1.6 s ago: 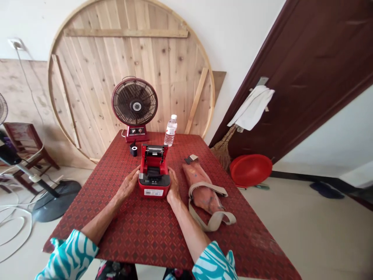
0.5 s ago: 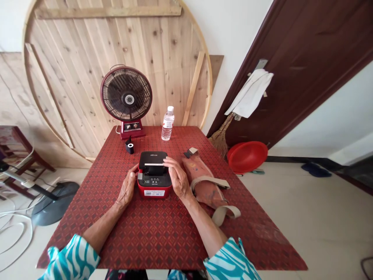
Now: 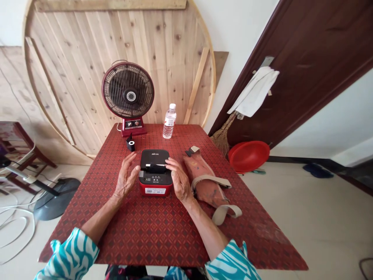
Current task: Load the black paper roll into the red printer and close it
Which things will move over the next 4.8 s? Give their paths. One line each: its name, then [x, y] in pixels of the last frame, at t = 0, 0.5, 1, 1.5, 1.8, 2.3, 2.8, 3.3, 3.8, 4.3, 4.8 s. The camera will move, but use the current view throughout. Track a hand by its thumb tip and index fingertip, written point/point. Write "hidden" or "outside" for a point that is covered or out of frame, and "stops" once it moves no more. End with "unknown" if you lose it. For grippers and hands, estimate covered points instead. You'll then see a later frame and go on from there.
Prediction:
left hand: [140, 168]/[140, 157] [155, 163]/[156, 157] [153, 177]/[155, 178] [154, 188]/[159, 186] [154, 191]/[162, 186] [137, 175]/[138, 167] [133, 170]/[134, 171] [140, 172]/[137, 175] [141, 174]/[137, 173] [142, 174]/[138, 173] [150, 162]/[155, 161]
right hand: [174, 172]/[164, 167] [177, 161]/[167, 155] [177, 161]/[168, 155] [175, 166]/[166, 158] [172, 176]/[164, 165] [168, 180]/[161, 169] [167, 177]/[160, 169] [182, 175]/[175, 164] [178, 173]/[170, 169] stops

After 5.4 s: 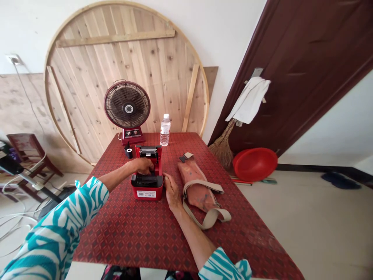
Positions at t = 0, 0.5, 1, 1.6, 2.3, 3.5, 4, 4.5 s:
black paper roll: [149, 170] [151, 168] [121, 159] [127, 161] stops
black paper roll: [129, 152] [129, 152] [129, 152] [129, 152] [124, 152] [150, 162] stops
left hand: [149, 175]/[150, 175] [152, 173]/[156, 169] [124, 162]/[124, 157] [128, 150]/[127, 148] [121, 151]/[121, 147] [142, 171]/[151, 166] [141, 171]/[150, 167] [146, 172]/[149, 174]

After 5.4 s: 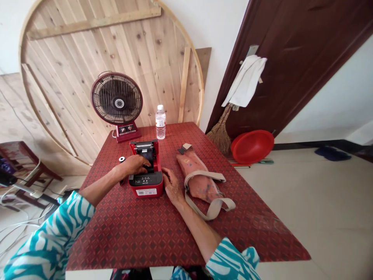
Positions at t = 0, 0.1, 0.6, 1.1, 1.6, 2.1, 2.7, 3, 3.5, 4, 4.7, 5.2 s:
black paper roll: [147, 159] [147, 160] [148, 162] [140, 157] [146, 164] [145, 165] [146, 170] [147, 172] [146, 173] [146, 173] hidden hidden
left hand: [145, 171]/[150, 168] [146, 171]/[151, 167] [147, 168]/[155, 161] [137, 164]/[130, 156] [141, 167]/[142, 161] [137, 166]/[150, 164] [142, 173]/[147, 171] [142, 181]/[147, 178] [139, 193]/[142, 188] [140, 205]/[146, 191] [142, 204]/[146, 190] [141, 203]/[145, 187]
right hand: [163, 174]/[159, 170] [163, 174]/[158, 169] [163, 174]/[158, 169] [163, 174]/[158, 169] [163, 174]/[159, 170] [163, 174]/[158, 169] [163, 174]/[158, 170] [163, 175]/[158, 170] [162, 174]/[159, 170] [167, 155]/[165, 150] [159, 167]/[152, 163] [160, 176]/[151, 170]

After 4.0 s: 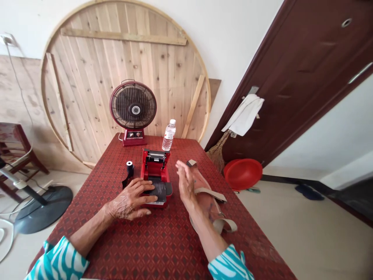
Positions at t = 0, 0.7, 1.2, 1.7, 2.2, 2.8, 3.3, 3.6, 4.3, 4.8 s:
left hand: [149, 213]/[157, 199] [152, 212]/[157, 199] [152, 212]/[157, 196] [148, 192]/[150, 180] [138, 182]/[141, 170] [139, 179]/[144, 178] [145, 174]/[141, 168] [145, 174]/[140, 169] [141, 179]/[138, 177] [143, 181]/[141, 176]
right hand: [180, 167]/[176, 162] [174, 178]/[166, 173] [172, 187]/[164, 179] [172, 188]/[164, 178] [173, 185]/[166, 174] [176, 182]/[168, 176] [173, 178]/[169, 174] [168, 173]/[170, 166] [174, 176]/[169, 170] [174, 178]/[168, 174]

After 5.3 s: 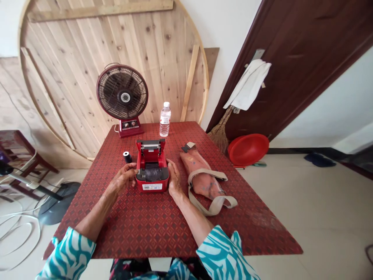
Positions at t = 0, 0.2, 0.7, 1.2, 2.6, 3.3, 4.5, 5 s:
black paper roll: [127, 157] [127, 157] [127, 157] [127, 157] [127, 157] [127, 158] [140, 166] [145, 172]
left hand: [139, 171]/[137, 166] [139, 171]/[137, 165] [152, 165]/[155, 162] [151, 168]/[154, 165] [118, 155]/[116, 150] [123, 159]/[128, 151] [141, 161]/[138, 163] [144, 163]/[152, 167]

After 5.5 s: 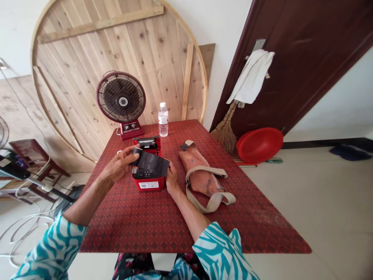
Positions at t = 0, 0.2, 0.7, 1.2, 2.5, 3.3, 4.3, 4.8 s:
black paper roll: [142, 158] [145, 154] [150, 162] [149, 165] [147, 169] hidden hidden hidden
left hand: [140, 156]/[143, 150] [146, 156]/[148, 152] [149, 162]/[153, 159] [149, 167]/[153, 165] [147, 182]/[151, 178] [148, 183]/[150, 176] [131, 167]/[132, 162] [135, 170]/[136, 162]

